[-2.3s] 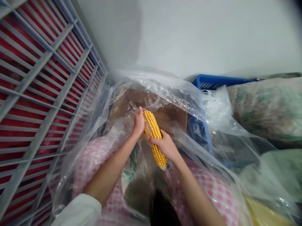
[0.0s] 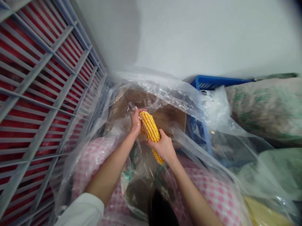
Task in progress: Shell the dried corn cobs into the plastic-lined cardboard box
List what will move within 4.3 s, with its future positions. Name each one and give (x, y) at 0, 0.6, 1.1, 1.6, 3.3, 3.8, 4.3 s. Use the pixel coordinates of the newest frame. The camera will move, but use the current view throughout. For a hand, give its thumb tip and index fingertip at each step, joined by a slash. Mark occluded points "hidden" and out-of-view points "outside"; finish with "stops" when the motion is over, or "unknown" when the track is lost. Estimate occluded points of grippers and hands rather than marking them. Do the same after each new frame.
dried yellow corn cob: (152, 136) (153, 132) (149, 133) (150, 135) hidden (169, 130) hidden

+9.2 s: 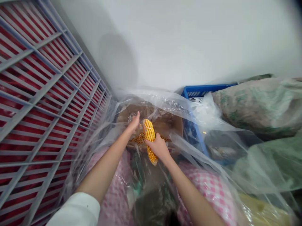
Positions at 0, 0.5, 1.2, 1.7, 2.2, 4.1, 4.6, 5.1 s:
dried yellow corn cob: (151, 141) (153, 138) (152, 138) (151, 138) (151, 139) (149, 136) (152, 134) (149, 137)
left hand: (140, 113)/(139, 116) (137, 119)/(142, 123) (141, 119)/(146, 124) (143, 121)/(151, 124) (145, 121)/(151, 125) (139, 120)/(147, 123) (141, 118)/(147, 122) (139, 121)/(147, 123)

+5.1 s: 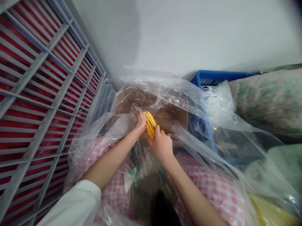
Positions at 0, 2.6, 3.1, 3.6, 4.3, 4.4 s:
right hand: (150, 138)/(156, 129) (148, 136)/(155, 133) (148, 135)/(154, 134) (149, 132)/(155, 132) stops

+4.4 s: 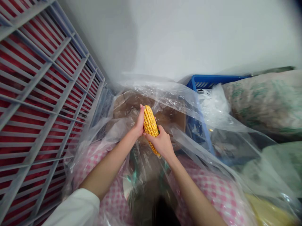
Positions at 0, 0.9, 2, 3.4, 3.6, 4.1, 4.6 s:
dried yellow corn cob: (151, 129) (153, 132) (153, 131) (158, 128) (162, 129) (149, 132) (146, 126)
left hand: (142, 105)/(153, 113) (144, 115)/(156, 114) (146, 119)/(156, 121) (148, 112)/(150, 119) (145, 115)/(145, 113) (148, 114)/(154, 117) (144, 108)/(148, 113)
right hand: (146, 134)/(153, 133) (148, 133)/(155, 132) (150, 139)/(158, 132) (156, 136)/(163, 134) (156, 131)/(164, 132) (153, 127)/(150, 126) (157, 129)/(154, 130)

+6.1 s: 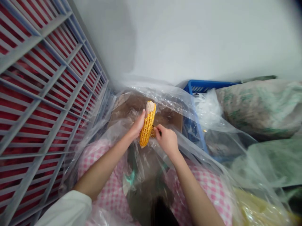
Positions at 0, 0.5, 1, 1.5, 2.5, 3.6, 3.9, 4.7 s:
dried yellow corn cob: (147, 124) (152, 127) (151, 124) (148, 127) (151, 133) stops
thin metal pick: (154, 127) (160, 128) (157, 128) (155, 128) hidden hidden hidden hidden
left hand: (146, 111)/(152, 116) (147, 119)/(157, 127) (145, 117)/(154, 121) (145, 119)/(152, 123) (149, 127)/(155, 130) (147, 124)/(156, 126) stops

